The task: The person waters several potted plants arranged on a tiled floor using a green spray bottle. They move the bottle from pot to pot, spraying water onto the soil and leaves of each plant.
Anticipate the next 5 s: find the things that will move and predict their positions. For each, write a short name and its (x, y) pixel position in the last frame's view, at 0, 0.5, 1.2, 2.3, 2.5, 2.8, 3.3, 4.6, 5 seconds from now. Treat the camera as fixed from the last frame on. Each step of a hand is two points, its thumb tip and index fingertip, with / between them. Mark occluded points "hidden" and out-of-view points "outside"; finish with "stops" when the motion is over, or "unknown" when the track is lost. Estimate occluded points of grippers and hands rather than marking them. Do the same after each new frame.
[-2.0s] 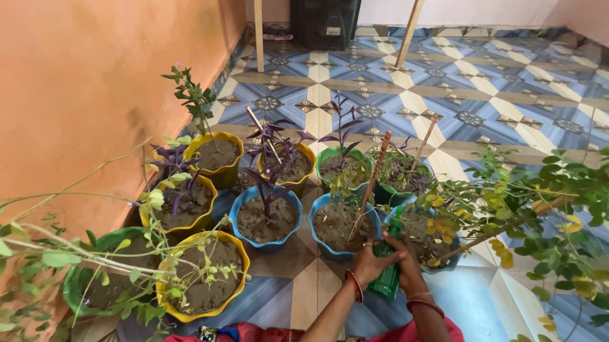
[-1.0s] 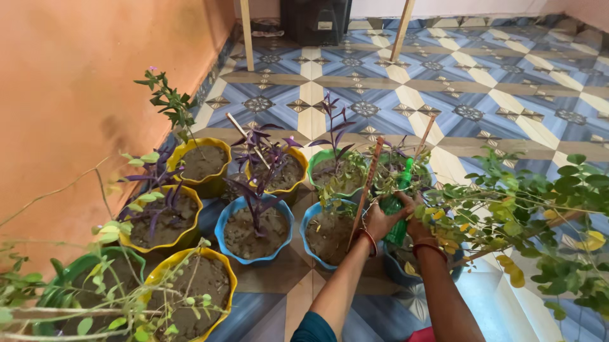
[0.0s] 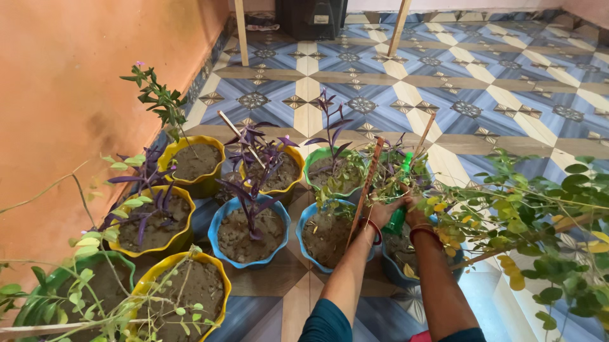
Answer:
green spray bottle: (399, 197) (399, 197) (396, 194) (365, 198) (364, 198) (364, 199) (366, 199) (367, 276) (365, 291)
left hand: (408, 201)/(379, 188) (410, 200)/(376, 187) (406, 198)/(370, 189) (370, 188)/(332, 191) (369, 188)/(334, 191) (369, 188)/(334, 187) (372, 191)/(350, 197) (384, 275)/(358, 261) (383, 292)/(359, 272)
right hand: (405, 185)/(397, 178) (404, 180)/(399, 181) (402, 181)/(399, 173) (359, 188)/(352, 186) (367, 190)/(364, 187) (373, 194)/(371, 188) (369, 194)/(367, 188) (362, 253)/(358, 252) (362, 268)/(361, 257)

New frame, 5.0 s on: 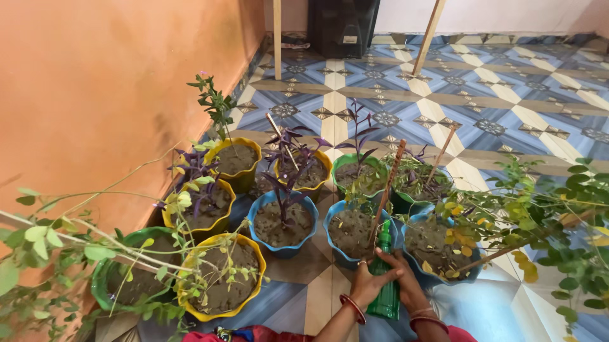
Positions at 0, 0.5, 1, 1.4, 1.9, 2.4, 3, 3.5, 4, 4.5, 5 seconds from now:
green spray bottle: (383, 275) (368, 278) (349, 255) (324, 246) (303, 236) stops
left hand: (399, 271)/(379, 259) (381, 277)/(359, 260) (360, 254)/(349, 243) (333, 244)/(320, 233) (313, 231)/(292, 220) (313, 233)/(294, 223) (313, 233)/(293, 225) (313, 235)/(293, 227) (313, 234)/(292, 225) (313, 235)/(295, 225) (313, 235)/(297, 226)
right hand: (381, 254)/(380, 247) (364, 257)/(366, 248) (344, 236)/(354, 228) (321, 234)/(313, 226) (298, 224)/(297, 214) (292, 225)/(294, 213) stops

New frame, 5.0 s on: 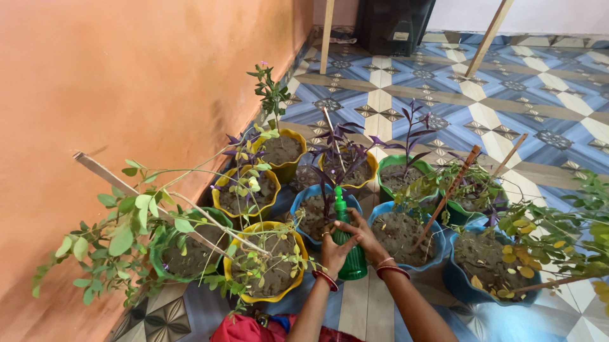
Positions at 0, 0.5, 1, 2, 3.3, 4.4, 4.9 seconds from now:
green spray bottle: (347, 238) (361, 234) (371, 190) (364, 183) (363, 183) (393, 183) (393, 182)
left hand: (360, 237)/(341, 225) (375, 235)/(353, 216) (382, 189)/(361, 185) (373, 178)/(357, 174) (371, 179)/(359, 169) (399, 181)/(372, 178) (396, 177)/(373, 177)
right hand: (338, 225)/(341, 212) (356, 216)/(360, 206) (371, 176)/(364, 172) (360, 172)/(364, 167) (357, 172)/(360, 168) (391, 166)/(404, 168) (391, 167)/(402, 169)

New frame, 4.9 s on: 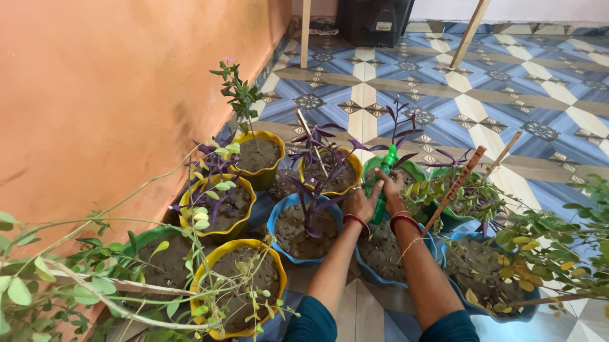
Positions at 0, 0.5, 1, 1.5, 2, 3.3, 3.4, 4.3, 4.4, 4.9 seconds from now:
green spray bottle: (380, 187) (381, 187) (380, 187) (362, 205) (343, 201) (346, 241) (347, 245) (319, 263) stops
left hand: (382, 184)/(358, 183) (379, 185)/(360, 188) (379, 185)/(360, 189) (362, 198)/(350, 202) (341, 191)/(329, 201) (347, 235)/(334, 238) (352, 241)/(333, 241) (326, 263)/(301, 254) (328, 264)/(300, 252) (321, 262)/(302, 247)
right hand: (377, 170)/(390, 171) (377, 171)/(388, 171) (376, 172)/(387, 172) (356, 188)/(359, 186) (335, 183)/(337, 183) (339, 220)/(353, 214) (341, 226)/(347, 214) (307, 249)/(311, 229) (309, 250)/(314, 228) (307, 242)/(321, 228)

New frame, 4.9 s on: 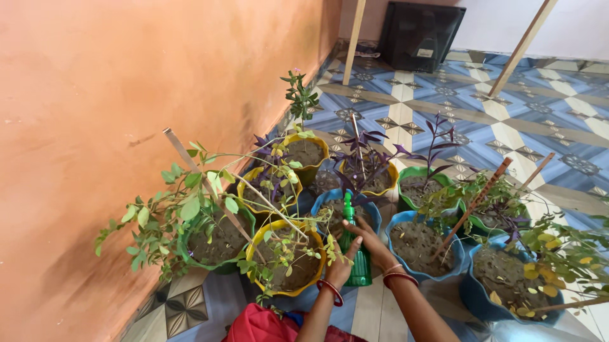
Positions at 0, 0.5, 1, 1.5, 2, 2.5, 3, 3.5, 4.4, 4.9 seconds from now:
green spray bottle: (354, 244) (356, 246) (355, 244) (353, 241) (352, 236) (320, 204) (303, 200) stops
left hand: (360, 239)/(341, 229) (360, 242)/(340, 230) (360, 241)/(337, 232) (360, 235)/(342, 226) (357, 229)/(333, 223) (326, 198)/(303, 198) (307, 193)/(287, 193) (307, 193)/(288, 192) (307, 193)/(287, 192) (313, 190)/(288, 190)
right hand: (347, 224)/(357, 218) (347, 225)/(362, 218) (346, 224)/(360, 219) (345, 221)/(357, 216) (342, 217)/(350, 213) (306, 192)/(315, 184) (296, 193)/(294, 182) (295, 194)/(293, 183) (295, 194)/(294, 180) (295, 188)/(301, 181)

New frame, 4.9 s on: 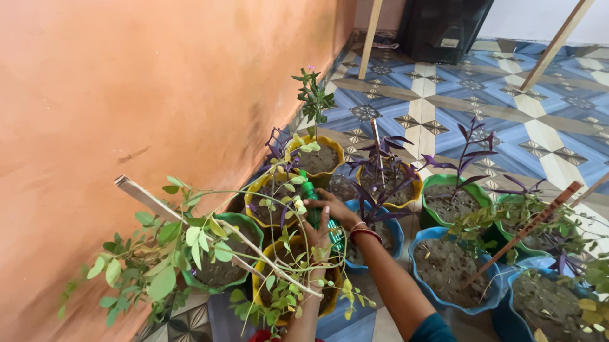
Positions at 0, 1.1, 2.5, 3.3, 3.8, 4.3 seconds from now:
green spray bottle: (321, 215) (332, 167) (328, 165) (345, 206) (352, 249) (358, 271)
left hand: (327, 207)/(300, 205) (335, 162)/(318, 163) (335, 160)/(313, 161) (358, 194)/(323, 192) (363, 244)/(335, 237) (368, 266)/(343, 257)
right hand: (308, 203)/(315, 192) (320, 155)/(327, 146) (317, 154)/(318, 150) (332, 195)/(340, 180) (342, 237)/(347, 218) (344, 256)/(353, 237)

